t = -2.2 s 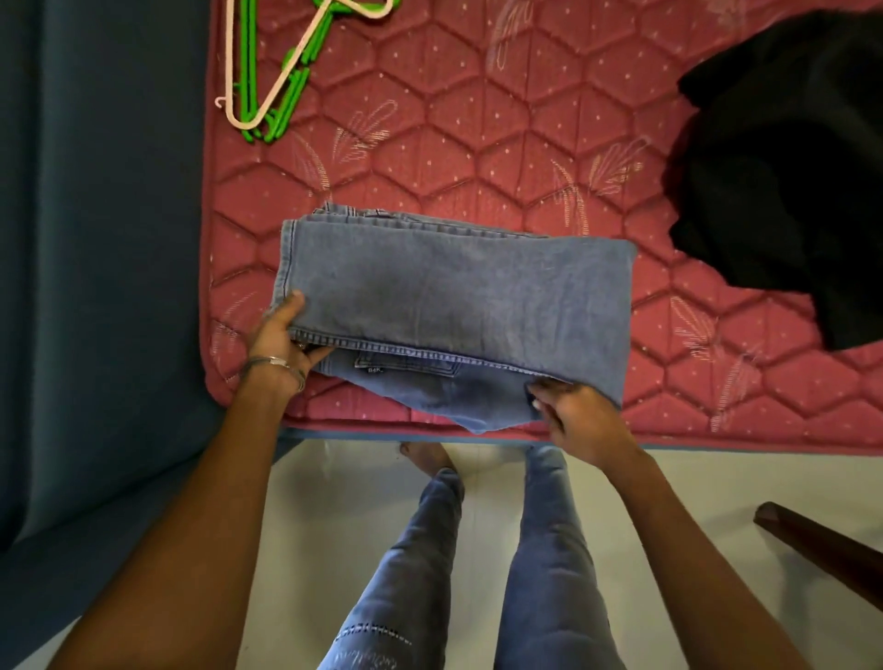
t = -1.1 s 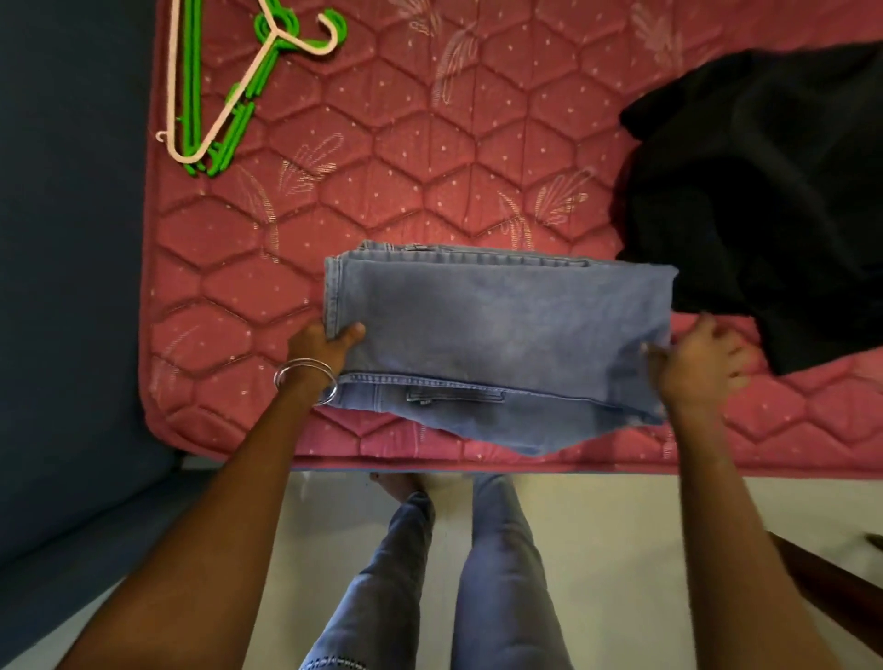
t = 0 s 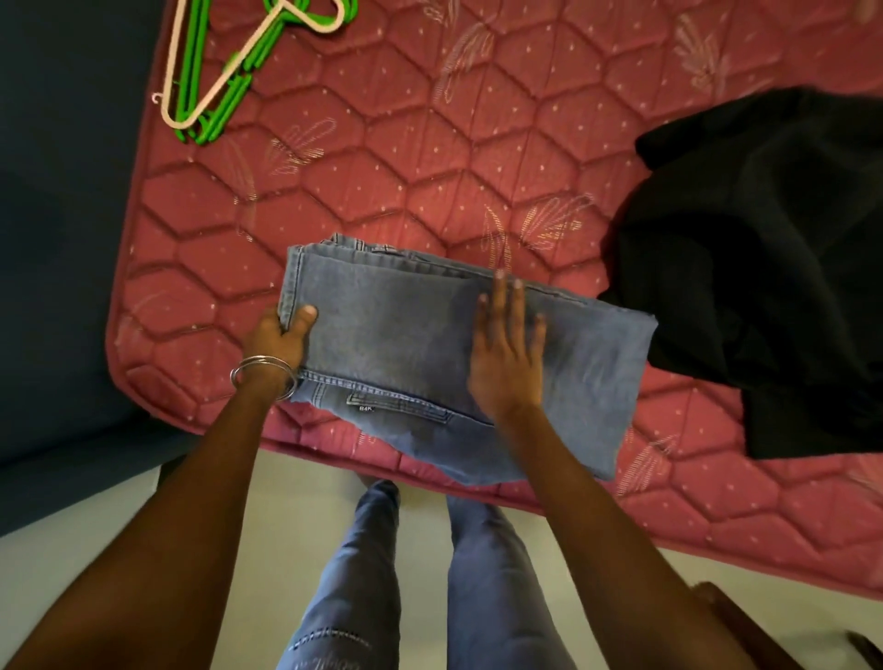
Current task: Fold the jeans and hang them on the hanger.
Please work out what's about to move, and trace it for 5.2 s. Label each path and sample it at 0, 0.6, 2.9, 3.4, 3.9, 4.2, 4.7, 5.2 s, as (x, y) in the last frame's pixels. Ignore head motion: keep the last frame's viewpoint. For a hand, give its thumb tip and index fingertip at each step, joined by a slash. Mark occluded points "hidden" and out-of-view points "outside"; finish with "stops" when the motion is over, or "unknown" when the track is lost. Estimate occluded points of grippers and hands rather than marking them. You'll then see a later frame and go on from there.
blue jeans: (462, 359) (461, 354) (439, 354) (471, 356) (453, 348) stops
pink plastic hanger: (221, 35) (221, 35) (221, 35) (221, 35) (221, 35) outside (225, 3) outside
left hand: (312, 306)/(298, 322) (308, 315)/(284, 320) (249, 300)/(246, 290) (310, 316)/(286, 302) (209, 147)/(214, 157) (207, 80)/(204, 75) (203, 63)/(197, 67) (234, 106)/(219, 89)
right hand: (484, 354)/(479, 299) (532, 323)/(554, 308) unknown

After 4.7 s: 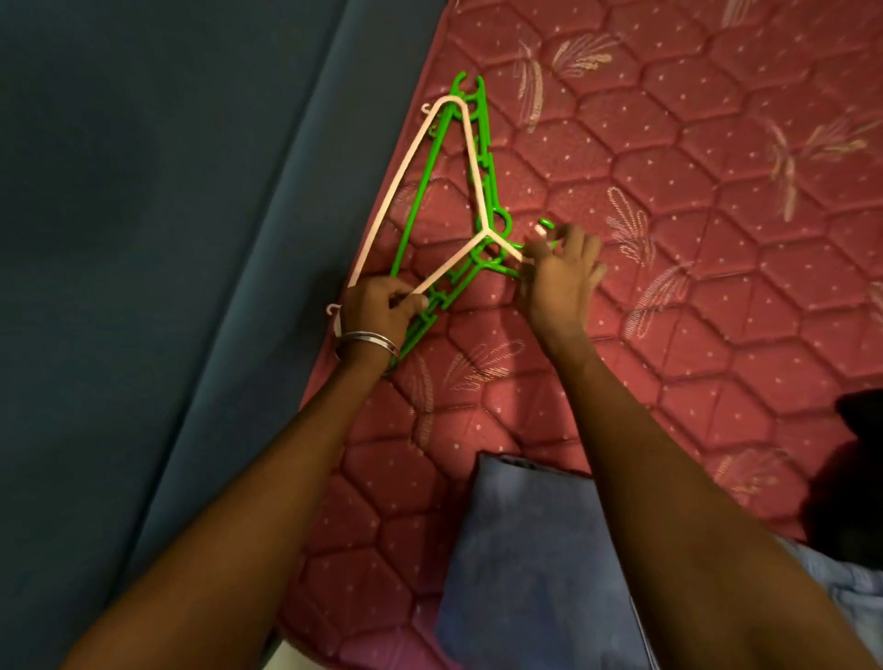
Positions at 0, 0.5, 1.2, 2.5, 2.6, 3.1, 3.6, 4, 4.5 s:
blue jeans: (579, 580) (579, 580) (579, 580) (673, 593) (681, 595) (650, 591) (638, 568) (658, 593) (634, 591)
pink plastic hanger: (432, 221) (562, 278) outside (368, 530) (361, 532) (504, 552) (590, 616) (580, 586) (710, 646)
left hand: (424, 297)/(413, 296) (570, 472)/(562, 460) outside (304, 585)/(318, 540) (312, 585)/(321, 541) (487, 636)/(505, 602) (496, 577)/(454, 540) (527, 578)/(518, 578) (507, 585)/(511, 566)
right hand: (531, 262)/(535, 245) (746, 318)/(776, 318) outside (489, 574)/(522, 529) (501, 580)/(521, 545) (529, 616)/(517, 615) outside/(631, 598) (621, 616)/(618, 589) outside/(751, 645)

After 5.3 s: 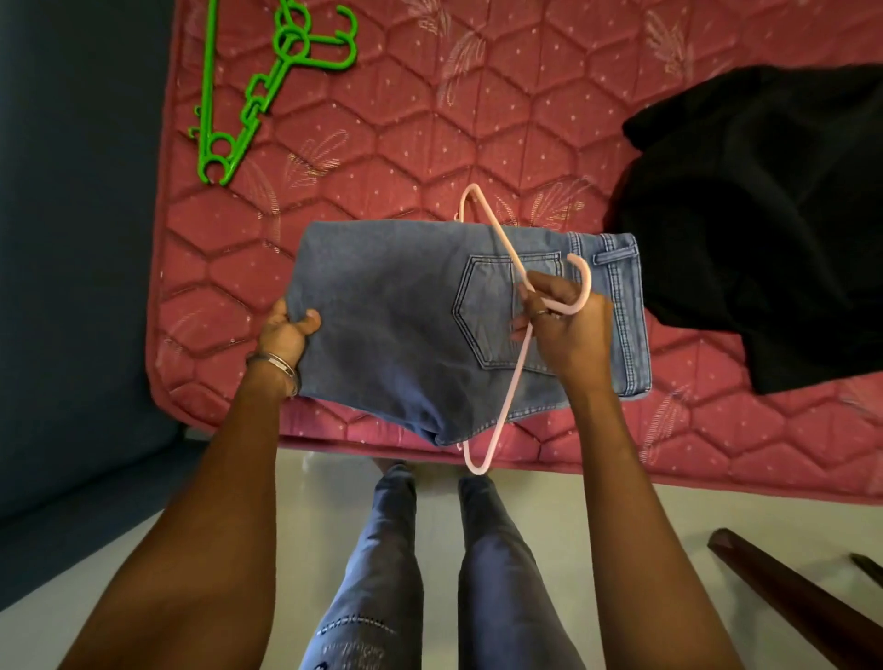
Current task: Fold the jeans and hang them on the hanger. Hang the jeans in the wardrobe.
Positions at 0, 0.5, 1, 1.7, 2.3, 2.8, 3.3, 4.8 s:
blue jeans: (466, 325) (439, 318) (452, 326) outside hidden hidden hidden hidden
pink plastic hanger: (506, 318) (497, 290) (507, 262) hidden hidden hidden hidden hidden
left hand: (319, 315)/(312, 293) (323, 334)/(315, 330) (389, 292)/(332, 265) outside unknown
right hand: (528, 289)/(520, 277) (531, 260)/(531, 259) (490, 200)/(526, 172) unknown

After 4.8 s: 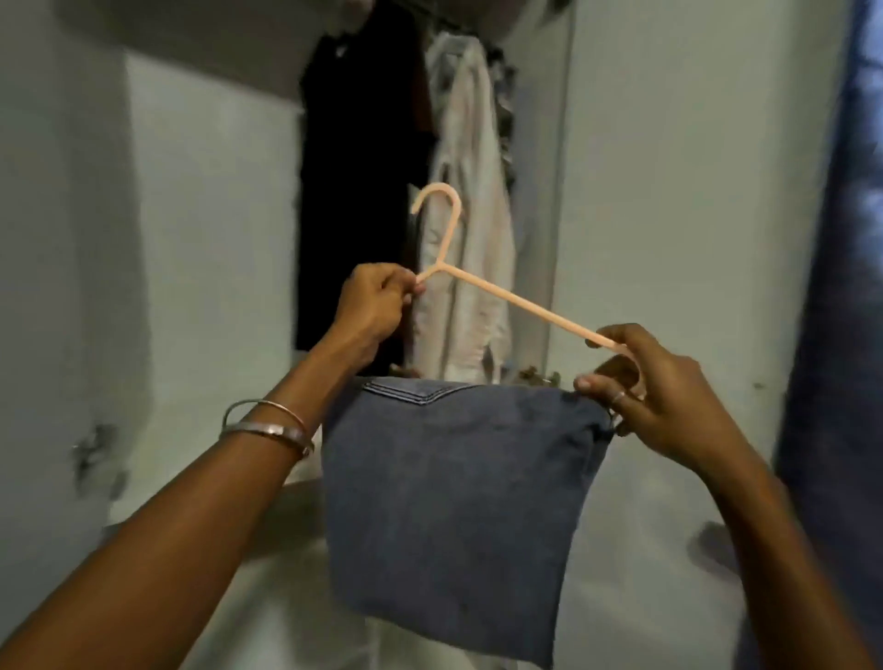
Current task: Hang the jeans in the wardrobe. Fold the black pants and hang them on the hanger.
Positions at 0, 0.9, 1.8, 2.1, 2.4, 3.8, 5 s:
blue jeans: (458, 508) (248, 211) (170, 68) (170, 56) (124, 46) hidden hidden
pink plastic hanger: (462, 318) (238, 100) outside outside outside hidden hidden
left hand: (406, 280)/(424, 294) (180, 52)/(178, 61) outside outside outside (389, 340)/(398, 342) unknown
right hand: (570, 379)/(580, 346) (315, 86)/(310, 83) outside outside outside (469, 323)/(450, 327) unknown

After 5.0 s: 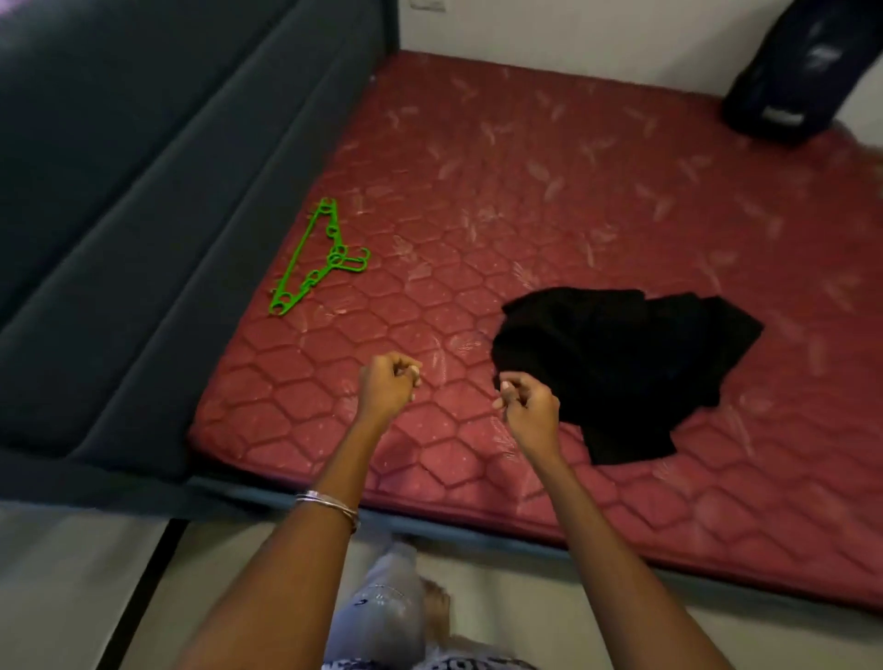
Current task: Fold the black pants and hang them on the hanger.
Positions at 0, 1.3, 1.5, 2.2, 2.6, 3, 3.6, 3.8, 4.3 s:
black pants: (614, 362) (632, 318) (640, 323) (658, 261) (635, 225) (538, 180) (417, 198) (402, 251) (410, 211)
left hand: (407, 372)/(418, 373) (616, 338)/(607, 316) (621, 360)/(627, 344) (733, 201)/(727, 193) (542, 276)/(531, 250) (506, 215)/(496, 216) (421, 189)/(449, 177) (406, 259)/(435, 267) (405, 193)/(347, 134)
right hand: (506, 386)/(498, 381) (679, 327)/(673, 329) (721, 319)/(698, 320) (674, 231)/(681, 219) (665, 111)/(663, 105) (582, 8)/outside (508, 157)/(484, 208) (424, 207)/(417, 212) (451, 137)/(437, 137)

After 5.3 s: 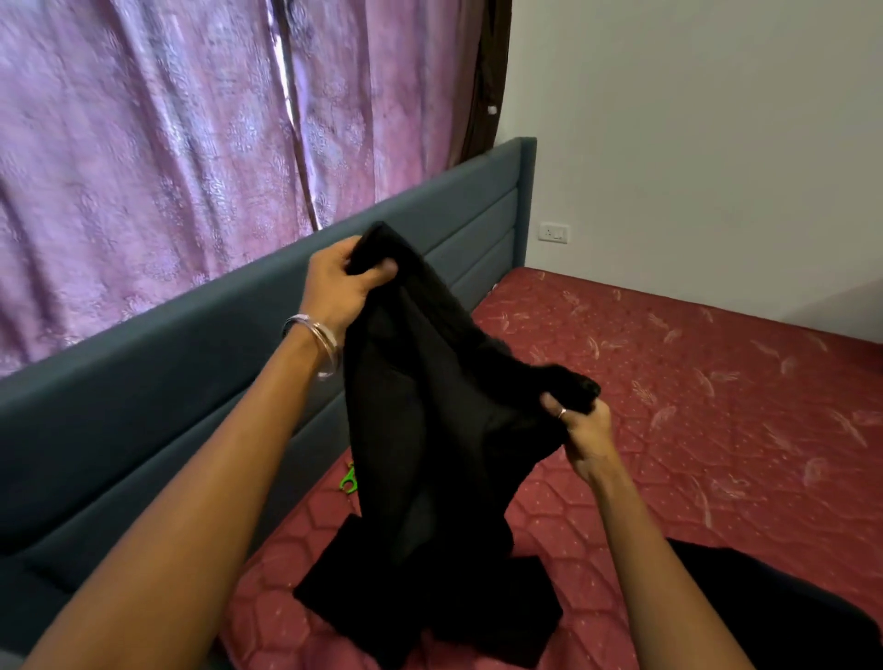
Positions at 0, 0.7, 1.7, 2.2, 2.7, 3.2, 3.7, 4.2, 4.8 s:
black pants: (435, 456) (450, 478) (503, 383) (516, 386) (476, 405) (484, 403) (498, 378) (472, 305) (453, 312)
left hand: (398, 268)/(393, 252) (506, 293)/(524, 307) (467, 390)/(463, 346) (419, 181)/(402, 194) (441, 216)/(420, 246) (503, 202)/(500, 183) (529, 150)/(531, 121) outside outside
right hand: (534, 391)/(547, 385) (487, 339)/(486, 332) (624, 76)/(584, 85) (706, 203)/(703, 196) (591, 222)/(595, 241) (503, 237)/(507, 191) (554, 251)/(564, 200) (563, 334)/(560, 278) (535, 310)/(543, 307)

